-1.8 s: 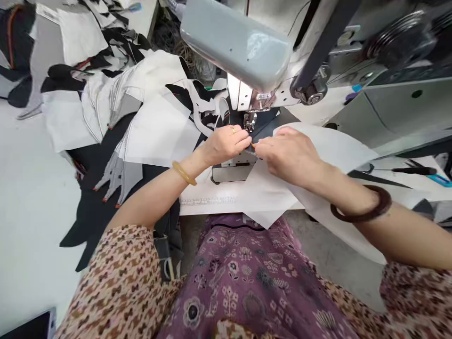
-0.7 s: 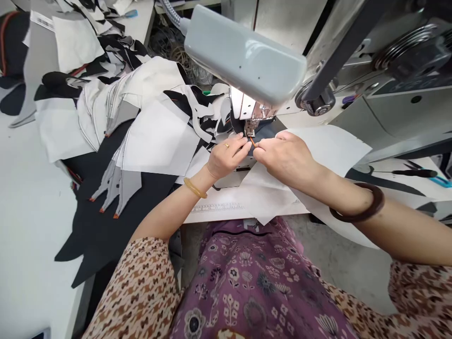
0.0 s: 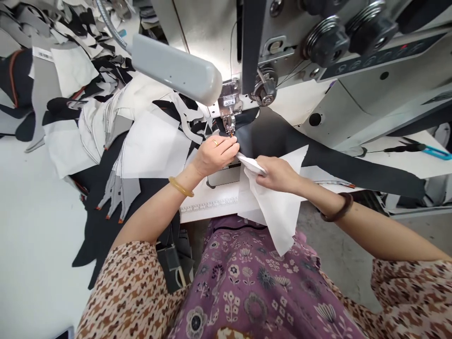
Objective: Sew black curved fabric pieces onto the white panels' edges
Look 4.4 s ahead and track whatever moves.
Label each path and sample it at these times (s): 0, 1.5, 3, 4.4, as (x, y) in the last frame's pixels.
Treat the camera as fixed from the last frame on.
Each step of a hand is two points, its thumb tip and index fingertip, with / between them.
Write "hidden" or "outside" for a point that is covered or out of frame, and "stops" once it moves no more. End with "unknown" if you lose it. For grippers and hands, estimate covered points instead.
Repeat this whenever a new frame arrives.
black and white fabric panel with orange trim: (282, 165) (287, 167) (280, 184) (273, 173)
left hand: (235, 150)/(238, 148) (238, 148)/(236, 139) (236, 140)/(235, 145) (234, 147)/(240, 144)
right hand: (261, 173)/(256, 171) (262, 145)/(257, 147) (263, 162)/(263, 157) (277, 161)/(266, 162)

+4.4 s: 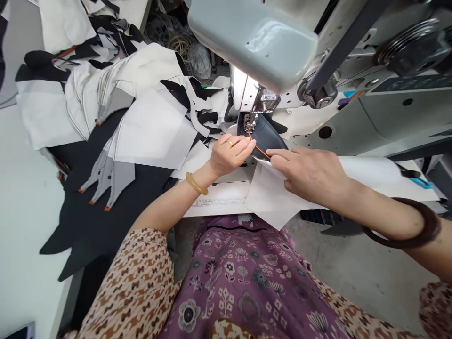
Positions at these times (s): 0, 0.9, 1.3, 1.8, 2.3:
black and white fabric panel with orange trim: (286, 179) (281, 186) (275, 176) (271, 160) (270, 167)
left hand: (249, 146)/(254, 144) (251, 143)/(253, 143) (246, 146)/(252, 144) (246, 152)/(241, 145) (251, 168)/(247, 166)
right hand: (294, 168)/(279, 167) (270, 163)/(262, 166) (272, 163)/(265, 170) (249, 184)/(248, 177) (301, 196)/(304, 190)

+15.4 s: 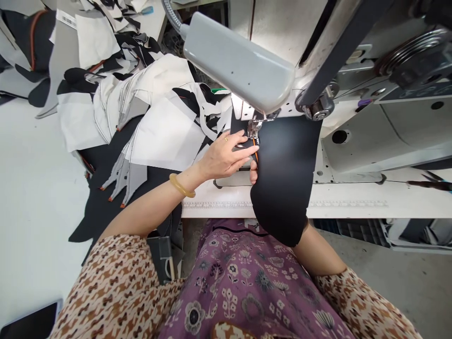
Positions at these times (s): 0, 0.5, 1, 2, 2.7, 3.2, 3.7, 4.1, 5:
black and white fabric panel with orange trim: (284, 169) (283, 171) (286, 162) (277, 153) hidden hidden (277, 145) stops
black and white fabric panel with grey strip: (155, 151) (155, 151) (155, 151) (155, 151) (155, 151) (155, 151) (157, 155) (168, 152) (227, 189)
left hand: (248, 158)/(256, 146) (245, 152)/(255, 147) (251, 150)/(254, 143) (249, 148)/(253, 146) (236, 213)/(242, 209) (239, 213)/(242, 208) (152, 158)/(129, 143) (161, 153)/(154, 151) (198, 196)/(211, 186)

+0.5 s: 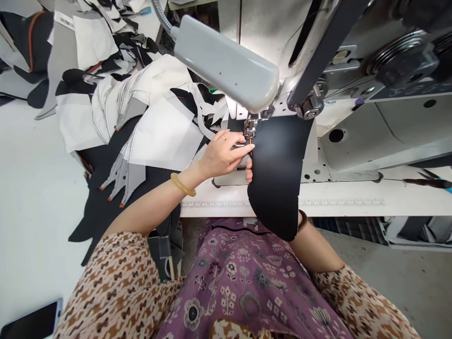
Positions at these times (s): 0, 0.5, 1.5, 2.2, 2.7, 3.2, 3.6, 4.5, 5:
black and white fabric panel with orange trim: (279, 169) (282, 161) (273, 152) hidden hidden (274, 144) stops
black and white fabric panel with grey strip: (152, 151) (152, 151) (152, 151) (152, 151) (152, 151) (155, 155) (166, 152) (224, 189) (268, 220)
left hand: (241, 152)/(252, 146) (248, 149)/(251, 142) (245, 147)/(250, 145) (234, 212)/(239, 208) (237, 212)/(240, 207) (150, 158)/(127, 143) (159, 153)/(152, 151) (195, 195)/(208, 185) (209, 196)/(206, 189)

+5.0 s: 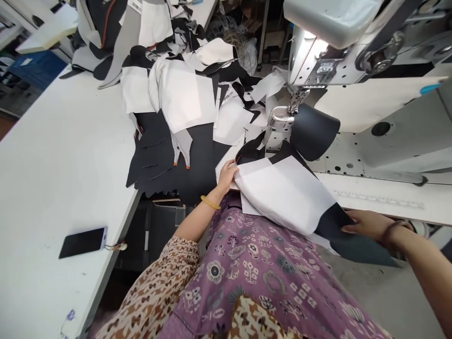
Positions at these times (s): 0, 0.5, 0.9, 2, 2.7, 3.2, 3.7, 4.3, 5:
black and white fabric panel with grey strip: (293, 198) (276, 195) (273, 187) (285, 163) (297, 162) (299, 160) (297, 161) (298, 160) (324, 154)
left hand: (238, 169)/(235, 163) (253, 154)/(248, 158) (255, 143)/(252, 148) (265, 126)/(278, 128) (281, 131)/(292, 121) (281, 130)/(297, 119) (279, 132)/(292, 126) (279, 129)/(293, 120) (284, 130)/(295, 126)

